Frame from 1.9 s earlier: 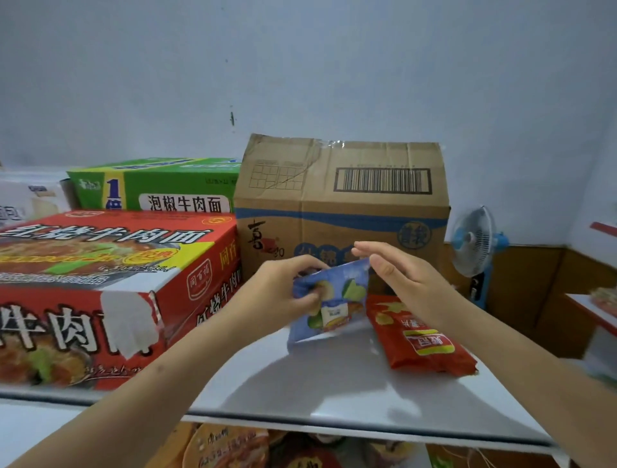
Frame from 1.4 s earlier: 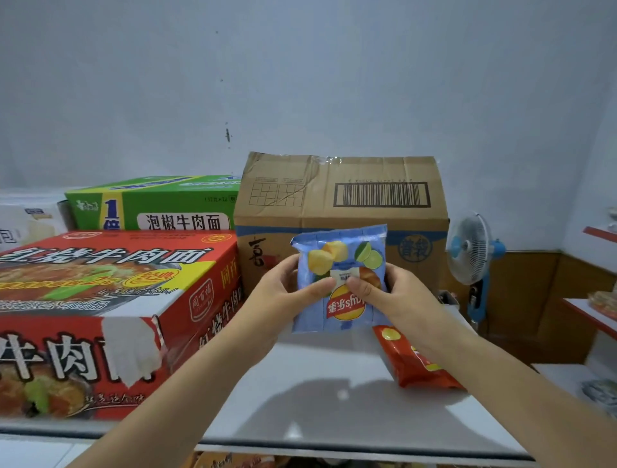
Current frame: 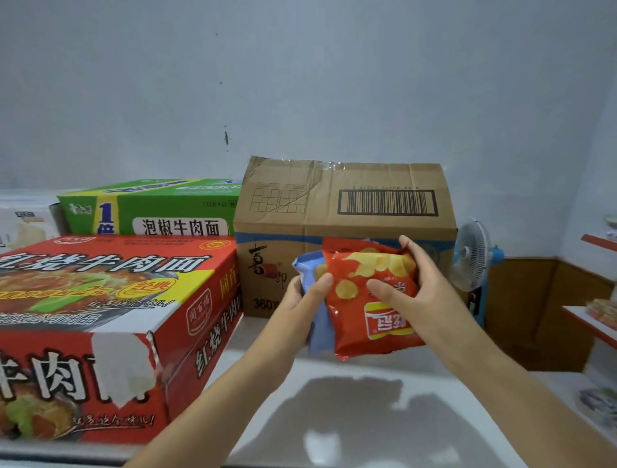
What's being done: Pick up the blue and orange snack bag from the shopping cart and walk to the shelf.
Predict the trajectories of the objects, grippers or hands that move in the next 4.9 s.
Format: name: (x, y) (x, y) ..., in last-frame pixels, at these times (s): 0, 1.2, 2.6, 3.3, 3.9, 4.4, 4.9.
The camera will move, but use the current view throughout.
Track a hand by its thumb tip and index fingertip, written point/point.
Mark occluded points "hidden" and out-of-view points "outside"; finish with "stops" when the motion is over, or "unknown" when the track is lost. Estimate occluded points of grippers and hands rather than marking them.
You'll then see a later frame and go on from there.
blue Lay's chip bag: (315, 297) outside outside outside outside outside outside
orange chip bag: (374, 297) outside outside outside outside outside outside
left hand: (336, 279)/(331, 271) outside outside outside outside outside outside
right hand: (369, 280)/(400, 232) outside outside outside outside outside outside

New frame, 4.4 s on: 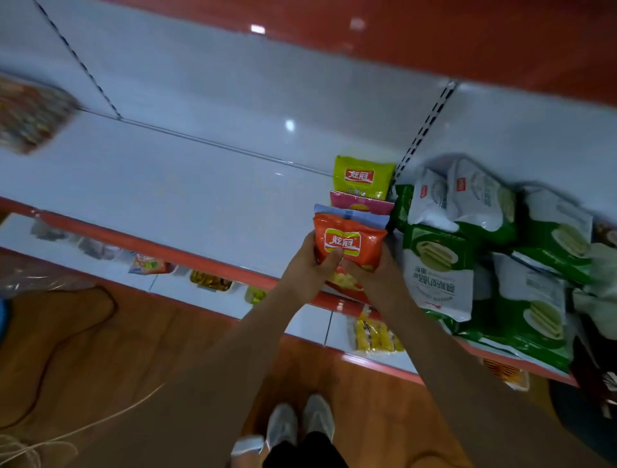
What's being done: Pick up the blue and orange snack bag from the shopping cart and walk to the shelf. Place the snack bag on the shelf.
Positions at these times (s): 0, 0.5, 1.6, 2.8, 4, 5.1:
orange chip bag: (347, 251) (346, 258) (346, 256) (329, 279) stops
left hand: (342, 249)/(328, 233) (353, 274)/(320, 231) (342, 280)/(304, 227) unknown
right hand: (341, 258)/(367, 231) (333, 269)/(370, 238) (321, 274)/(369, 257) unknown

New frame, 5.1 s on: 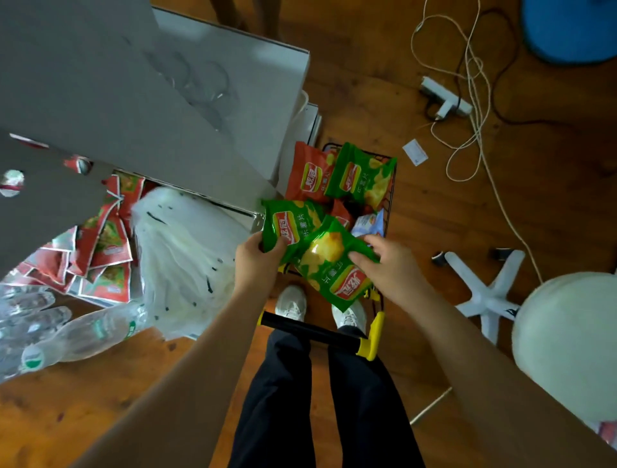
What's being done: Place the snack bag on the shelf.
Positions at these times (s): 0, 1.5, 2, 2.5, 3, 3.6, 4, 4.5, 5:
green chip bag: (335, 262) (343, 268) (403, 257) hidden hidden hidden hidden hidden outside
green chip bag: (289, 227) (309, 241) (372, 205) hidden hidden hidden hidden hidden outside
left hand: (286, 237)/(286, 242) (320, 190)/(330, 223) (388, 269)/(379, 231) unknown
right hand: (350, 251)/(349, 243) (317, 196)/(321, 190) (427, 158)/(428, 137) unknown

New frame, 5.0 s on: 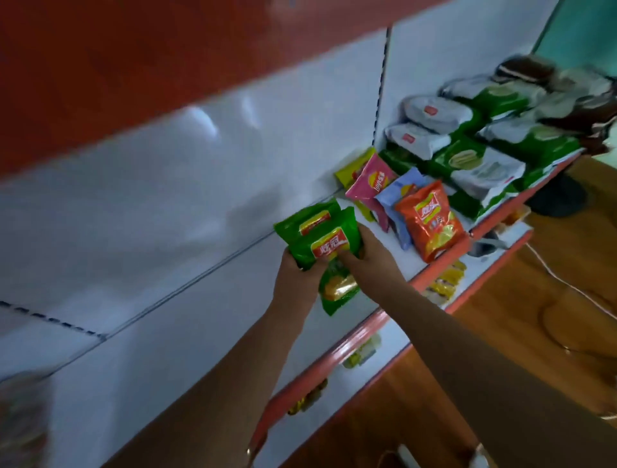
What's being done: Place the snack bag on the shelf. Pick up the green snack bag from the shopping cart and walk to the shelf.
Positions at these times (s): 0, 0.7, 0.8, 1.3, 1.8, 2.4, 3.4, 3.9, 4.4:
green chip bag: (331, 259) (340, 211) (341, 211) (343, 219) stops
green chip bag: (308, 221) (312, 185) stops
left hand: (333, 251)/(316, 241) (339, 209)/(322, 208) (339, 213)/(324, 213) (386, 287)/(363, 246) outside unknown
right hand: (339, 249)/(342, 229) (343, 250)/(356, 217) (342, 250)/(355, 217) (403, 337)/(437, 297) unknown

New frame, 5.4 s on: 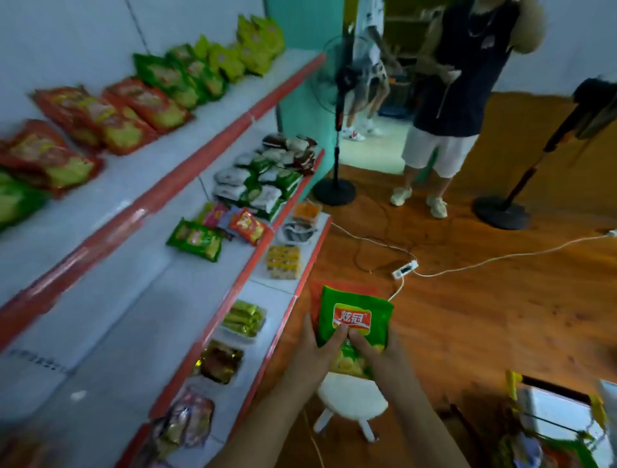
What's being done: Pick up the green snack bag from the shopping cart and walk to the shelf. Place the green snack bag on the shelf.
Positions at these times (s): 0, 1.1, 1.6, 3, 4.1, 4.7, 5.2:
green chip bag: (353, 330) (227, 241) (229, 244) (236, 248) stops
orange chip bag: (323, 294) (209, 248) (214, 236) hidden hidden hidden hidden
left hand: (352, 320)/(326, 300) (227, 235)/(215, 239) (233, 238)/(218, 240) (405, 319)/(417, 313) outside (576, 465)/outside (515, 448)/outside
right hand: (348, 331)/(359, 316) (233, 237)/(238, 229) (233, 256)/(239, 231) (449, 348)/(483, 350) outside outside outside

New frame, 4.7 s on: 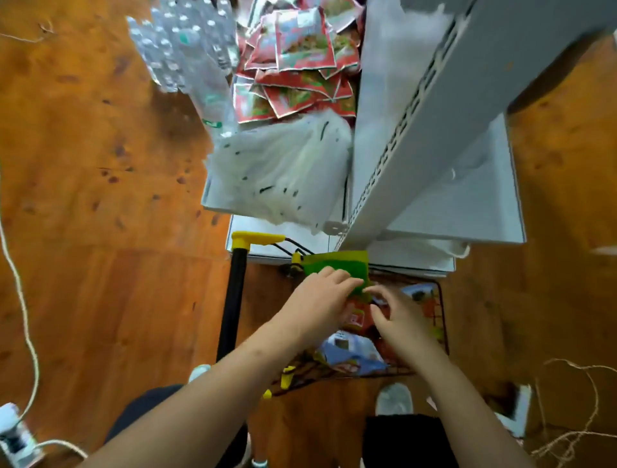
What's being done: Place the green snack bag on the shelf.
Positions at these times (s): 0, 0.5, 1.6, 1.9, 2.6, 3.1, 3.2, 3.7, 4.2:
blue Lay's chip bag: (351, 352) (355, 361) (422, 365) outside hidden hidden hidden hidden hidden
orange chip bag: (357, 315) (353, 322) (454, 332) outside hidden hidden hidden hidden hidden
left hand: (350, 302)/(361, 275) (344, 375)/(362, 328) (426, 362)/(407, 325) outside unknown
right hand: (369, 304)/(362, 288) (357, 328)/(360, 303) (447, 358)/(440, 332) outside unknown

